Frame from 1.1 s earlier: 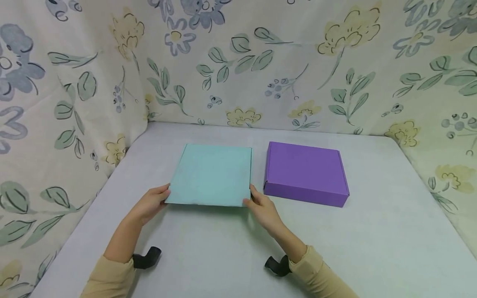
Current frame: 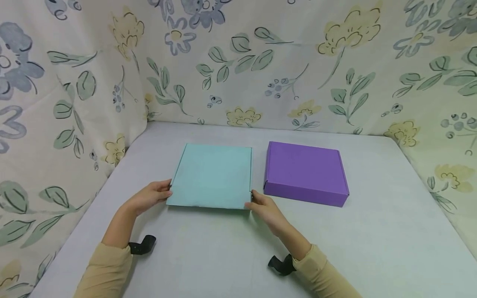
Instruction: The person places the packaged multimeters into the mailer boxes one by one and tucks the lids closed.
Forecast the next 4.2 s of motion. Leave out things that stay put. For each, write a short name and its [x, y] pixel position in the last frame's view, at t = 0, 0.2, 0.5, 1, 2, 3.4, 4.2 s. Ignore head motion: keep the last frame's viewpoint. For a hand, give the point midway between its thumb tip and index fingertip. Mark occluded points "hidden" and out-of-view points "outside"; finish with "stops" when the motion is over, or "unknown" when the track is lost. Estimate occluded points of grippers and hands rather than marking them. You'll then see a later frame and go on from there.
right hand: [249, 198] [248, 198] [248, 199] [249, 197] [246, 187] stops

